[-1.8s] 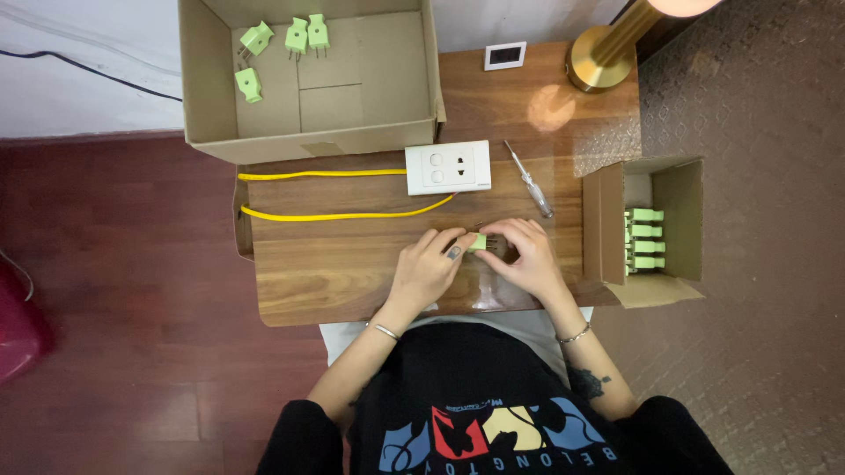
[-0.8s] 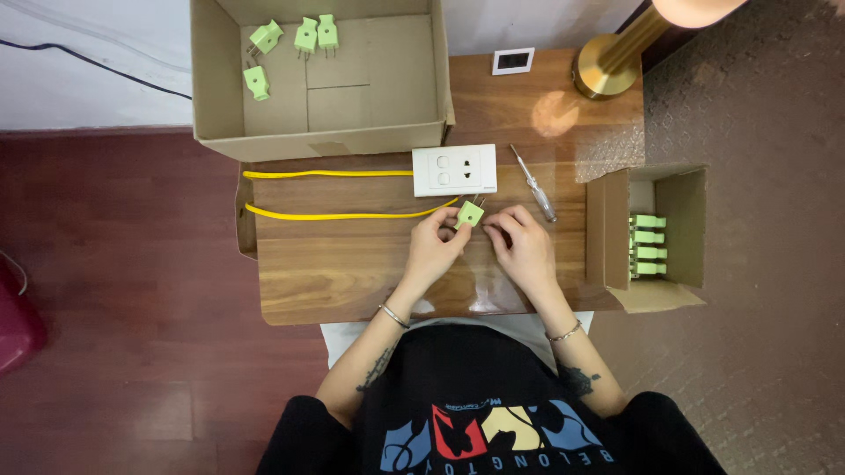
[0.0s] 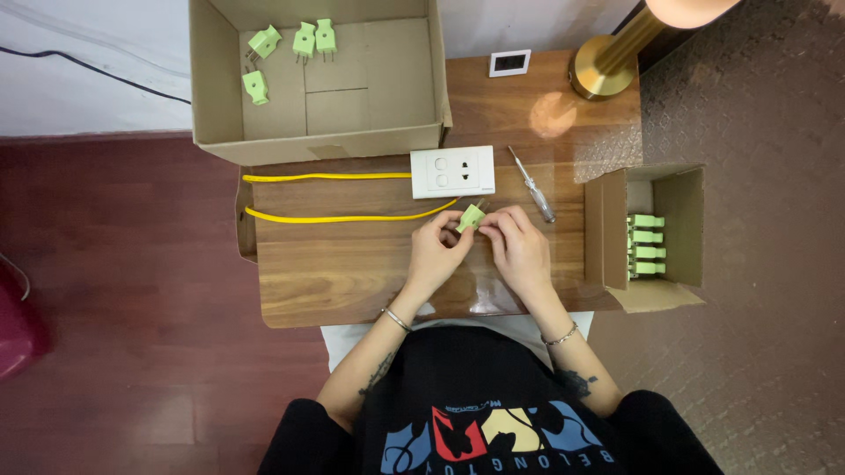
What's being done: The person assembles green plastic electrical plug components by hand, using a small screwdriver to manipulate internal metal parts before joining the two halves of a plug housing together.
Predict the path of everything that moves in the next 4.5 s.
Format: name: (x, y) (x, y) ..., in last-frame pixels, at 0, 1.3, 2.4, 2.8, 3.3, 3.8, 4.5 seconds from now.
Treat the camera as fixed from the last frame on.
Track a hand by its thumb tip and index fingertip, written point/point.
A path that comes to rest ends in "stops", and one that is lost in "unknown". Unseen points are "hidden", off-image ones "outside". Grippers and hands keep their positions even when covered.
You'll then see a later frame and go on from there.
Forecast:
small clear-handled screwdriver: (532, 187) (532, 187) (506, 243) stops
right hand: (481, 227)/(484, 227) (535, 207)/(551, 185) (516, 260)/(515, 251) (512, 258)/(510, 247) (510, 258)/(509, 247) (507, 254)/(513, 239) (509, 247)/(513, 234)

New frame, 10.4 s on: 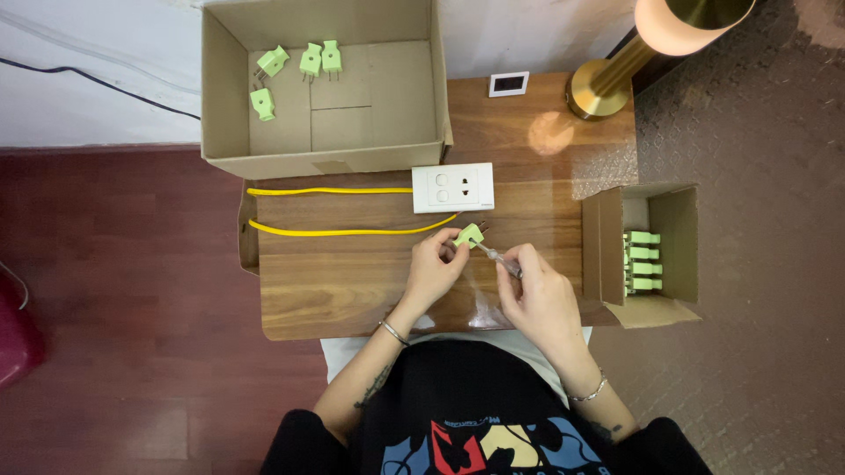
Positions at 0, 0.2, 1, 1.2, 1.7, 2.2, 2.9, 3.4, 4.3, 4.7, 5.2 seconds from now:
green plastic plug: (470, 236) (469, 236) (471, 236) (471, 235) (470, 237) (469, 236) (473, 233) (466, 237) (511, 252) (680, 238) hidden
small clear-handled screwdriver: (496, 256) (496, 256) (501, 255) (504, 255) (500, 255) (499, 254) (511, 250) (543, 220) (516, 215) stops
left hand: (464, 247)/(466, 236) (462, 247)/(466, 236) (464, 246)/(467, 236) (464, 246)/(467, 236) (464, 246)/(466, 237) (463, 247)/(465, 237) (466, 243)/(467, 235) (462, 247)/(463, 237) (507, 247)/(507, 244) (665, 242)/(696, 227) (647, 238)/(649, 240)
right hand: (499, 272)/(506, 262) (499, 269)/(506, 263) (504, 264)/(514, 262) (507, 266)/(511, 261) (499, 264)/(507, 261) (496, 254)/(511, 261) (516, 251)/(524, 258) (545, 232)/(556, 230) (524, 228)/(533, 218) (537, 235)/(547, 225) (549, 227)/(553, 221)

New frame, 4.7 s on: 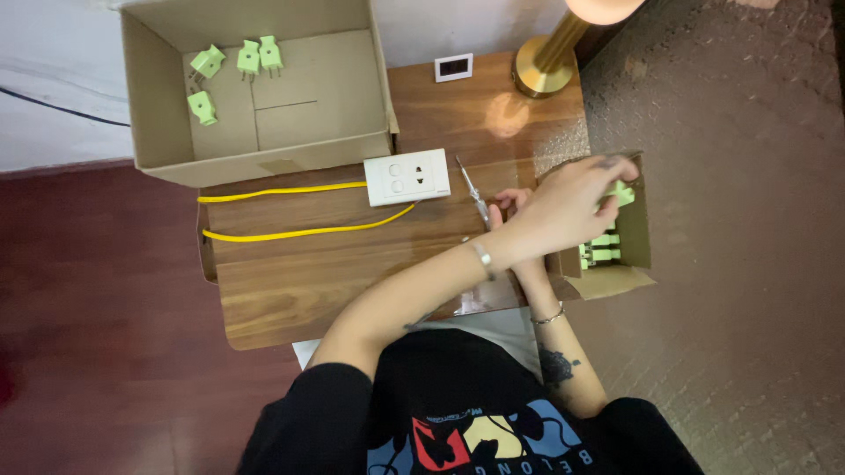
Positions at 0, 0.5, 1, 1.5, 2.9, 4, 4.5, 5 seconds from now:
green plastic plug: (271, 54) (271, 54) (271, 54) (271, 54) (287, 56) (424, 232) (435, 230) (432, 229)
left hand: (607, 200)/(634, 182) (606, 202)/(609, 204) (603, 199)/(603, 200) (506, 125)/(515, 135) (293, 69)/(271, 62) (432, 245)/(427, 230) (441, 242)/(425, 246) (440, 237)/(431, 221)
right hand: (497, 212)/(505, 201) (507, 203)/(510, 196) (505, 199)/(507, 193) (496, 199)/(496, 190) (500, 199)/(498, 199) (494, 202)/(494, 197) (492, 205)/(490, 199) (478, 213)/(490, 209)

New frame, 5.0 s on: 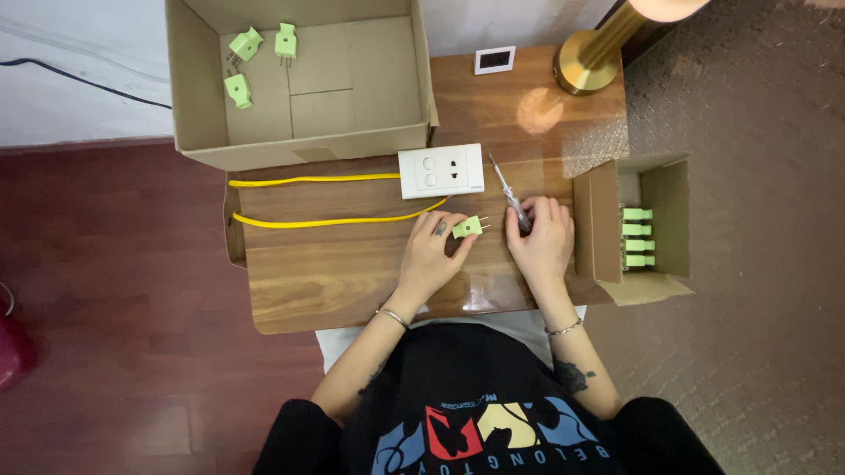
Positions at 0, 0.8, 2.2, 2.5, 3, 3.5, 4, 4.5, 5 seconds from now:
small clear-handled screwdriver: (510, 194) (501, 215) (485, 224) (481, 223) (488, 227) (478, 224) (476, 221) (481, 235) (486, 232)
right hand: (511, 214)/(525, 211) (494, 215)/(508, 208) (470, 224)/(475, 217) (481, 223)/(466, 219) (473, 233)/(479, 220) (464, 240)/(470, 209) (484, 223)/(465, 217) (461, 245)/(470, 228) (461, 244)/(474, 225)

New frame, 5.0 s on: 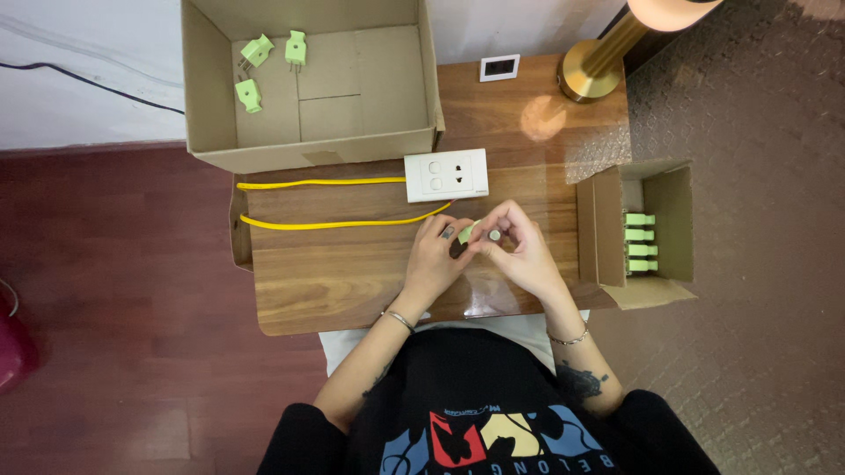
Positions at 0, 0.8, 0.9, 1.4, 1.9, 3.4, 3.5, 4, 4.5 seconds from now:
small clear-handled screwdriver: (491, 235) (487, 236) (486, 236) (487, 225) (483, 233) (546, 204) (547, 192) (527, 182) (527, 186)
right hand: (466, 247)/(480, 227) (464, 248)/(477, 230) (463, 247)/(476, 229) (473, 243)/(474, 206) (471, 240)/(472, 228) (543, 203)/(557, 202) (543, 198)/(557, 201) (530, 203)/(529, 199) (523, 217)/(521, 214)

